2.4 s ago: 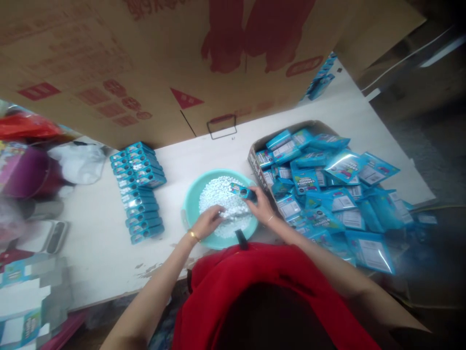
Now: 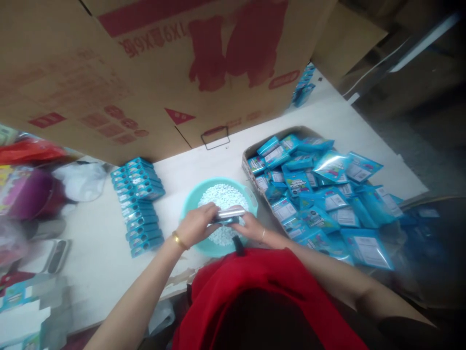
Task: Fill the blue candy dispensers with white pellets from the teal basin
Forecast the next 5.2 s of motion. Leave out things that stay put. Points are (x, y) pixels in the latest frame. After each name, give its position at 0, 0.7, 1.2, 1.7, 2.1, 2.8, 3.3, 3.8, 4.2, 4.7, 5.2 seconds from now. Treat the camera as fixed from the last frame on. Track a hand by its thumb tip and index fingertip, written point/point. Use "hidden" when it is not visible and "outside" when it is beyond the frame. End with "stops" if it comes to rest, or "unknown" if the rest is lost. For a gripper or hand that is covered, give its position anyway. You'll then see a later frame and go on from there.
metal scoop: (230, 212) (156, 193) (218, 200) (227, 222) (217, 213) (219, 229) (222, 217) (222, 209) (213, 206) (227, 219) (225, 210)
blue candy dispenser: (227, 220) (153, 200) stops
blue candy dispenser: hidden (276, 184) (270, 195) (252, 200) (230, 209) (240, 201) (241, 197) (231, 209) (238, 200) (240, 198) (231, 207)
left hand: (221, 225)/(221, 213) (154, 202)/(151, 197) (213, 209)/(218, 206) (221, 228)/(225, 223) (207, 221)/(213, 214) (218, 232)/(221, 231) (214, 224)/(216, 219) (212, 217)/(217, 213) (208, 212)/(212, 211) (221, 226)/(223, 220) (216, 217)/(219, 217)
right hand: (231, 224)/(229, 209) (280, 194)/(275, 189) (272, 197)/(272, 187) (252, 210)/(257, 199) (241, 216)/(234, 207) (244, 210)/(244, 200) (246, 206)/(247, 197) (239, 215)/(232, 206) (244, 208)/(241, 198) (244, 206)/(244, 197) (241, 213)/(234, 204)

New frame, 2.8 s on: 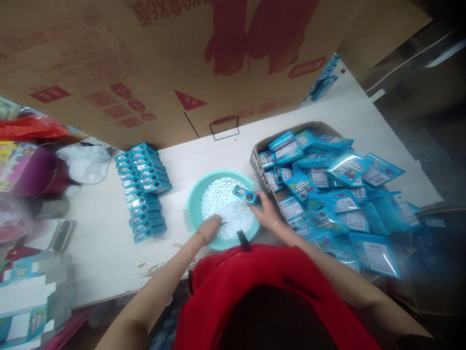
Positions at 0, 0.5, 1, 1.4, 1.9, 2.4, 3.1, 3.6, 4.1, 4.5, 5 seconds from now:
metal scoop: (221, 222) (227, 210) (229, 202) (217, 198) (231, 213) (232, 204) (232, 213) (228, 202) (220, 193) (232, 214) (229, 204)
blue candy dispenser: (246, 195) (248, 191) (237, 203) (244, 194) (246, 192) (237, 201) (245, 191) (237, 199) (243, 194) (245, 192) (237, 200)
left hand: (221, 224)/(223, 224) (219, 217)/(221, 212) (219, 210)/(223, 207) (211, 204)/(215, 203) (225, 219)/(227, 213) (223, 210)/(225, 211) (232, 219)/(235, 214) (219, 208)/(224, 204) (213, 201)/(216, 199) (231, 222)/(235, 217) (220, 213)/(224, 208)
right hand: (249, 205)/(251, 195) (252, 201)/(254, 192) (244, 210)/(238, 200) (250, 203)/(248, 193) (250, 201)/(250, 191) (246, 208)/(240, 198) (249, 200)/(249, 190) (246, 207)/(240, 197) (248, 201)/(247, 192) (248, 200)/(249, 191) (246, 207)/(241, 198)

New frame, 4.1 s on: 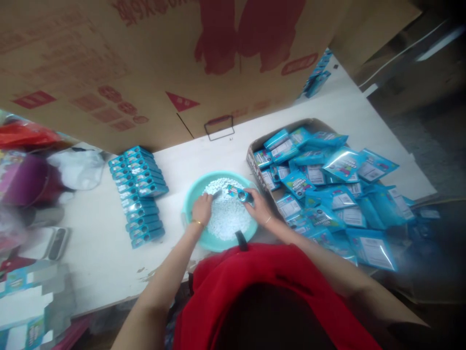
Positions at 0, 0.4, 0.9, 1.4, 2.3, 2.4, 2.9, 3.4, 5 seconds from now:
metal scoop: (216, 194) (229, 215) (225, 206) (231, 201) (151, 196) (148, 197) (225, 199) (232, 219) (233, 217)
blue candy dispenser: (240, 194) (241, 193) (233, 201) (230, 208) (155, 200) stops
blue candy dispenser: hidden hidden hidden hidden (289, 183) (294, 182) (260, 243) (269, 206) hidden
left hand: (210, 203)/(213, 201) (229, 223)/(233, 218) (216, 215)/(221, 210) (222, 215)/(223, 200) (153, 205)/(147, 198) (153, 203)/(144, 196) (219, 207)/(224, 204) (227, 225)/(230, 216) (230, 226)/(236, 219)
right hand: (245, 202)/(243, 192) (244, 200)/(245, 191) (243, 208)/(237, 199) (237, 215)/(234, 203) (290, 191)/(295, 180) (294, 193)/(295, 179) (272, 253)/(265, 233) (266, 214)/(270, 202) unknown

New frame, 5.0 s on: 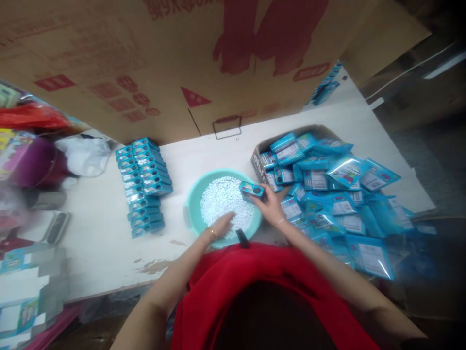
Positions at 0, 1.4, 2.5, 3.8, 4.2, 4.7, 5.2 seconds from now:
metal scoop: (234, 215) (235, 216) (216, 191) (227, 200) (225, 198) (232, 218) (230, 205)
blue candy dispenser: hidden (243, 194) (238, 197) (234, 201) (239, 192) (241, 192) (230, 202)
left hand: (231, 224)/(236, 217) (230, 221)/(236, 218) (210, 199)/(215, 195) (218, 206)/(223, 202) (223, 204)/(228, 202) (227, 224)/(230, 217) (221, 211)/(225, 210)

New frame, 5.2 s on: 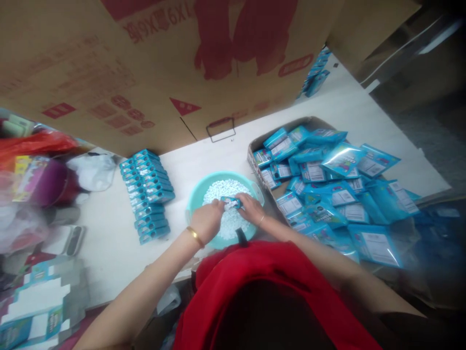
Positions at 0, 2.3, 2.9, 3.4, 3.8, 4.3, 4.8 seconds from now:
metal scoop: (227, 205) (182, 195) (215, 200) (222, 196) (228, 201) (217, 197) (224, 197)
teal basin of white pellets: (225, 210) (216, 198) (220, 198) stops
blue candy dispenser: (232, 202) (166, 200) stops
blue candy dispenser: hidden hidden (331, 156) (261, 230) (266, 225) (246, 194) (236, 198)
left hand: (218, 212)/(223, 210) (190, 201)/(185, 202) (210, 210)/(212, 204) (219, 205)/(225, 200) (225, 209)/(225, 202) (211, 203)/(214, 198) (215, 202)/(220, 205)
right hand: (240, 208)/(233, 200) (248, 210)/(246, 202) (318, 164)/(341, 134) (266, 230)/(255, 216) (271, 235)/(263, 226) (247, 200)/(247, 189) (242, 205)/(236, 194)

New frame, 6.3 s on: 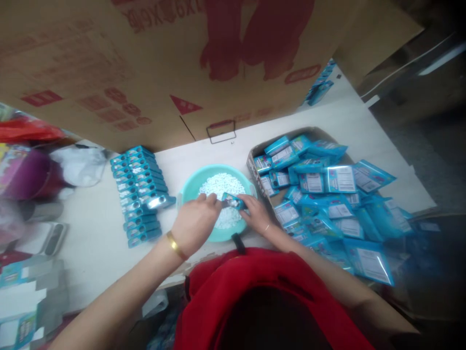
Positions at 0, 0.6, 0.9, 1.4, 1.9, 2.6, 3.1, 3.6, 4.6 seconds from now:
metal scoop: (223, 203) (225, 202) (223, 206) (227, 202) (214, 198) (223, 209) (226, 203) (219, 193) (224, 208)
blue candy dispenser: (234, 201) (246, 192) (242, 193) (233, 201) (240, 195) (243, 191) (231, 203) (242, 192) (229, 205)
left hand: (211, 209)/(215, 210) (225, 208)/(227, 203) (213, 211)/(215, 205) (216, 209)/(219, 209) (210, 206)/(212, 203) (212, 212)/(217, 209) (221, 205)/(221, 210) (214, 201)/(218, 199) (214, 215)/(217, 214)
right hand: (242, 209)/(236, 197) (247, 201)/(250, 187) (247, 202)/(247, 189) (243, 209)/(235, 197) (246, 203)/(244, 191) (247, 200)/(248, 187) (240, 210)/(232, 198) (245, 201)/(246, 188) (237, 212)/(232, 200)

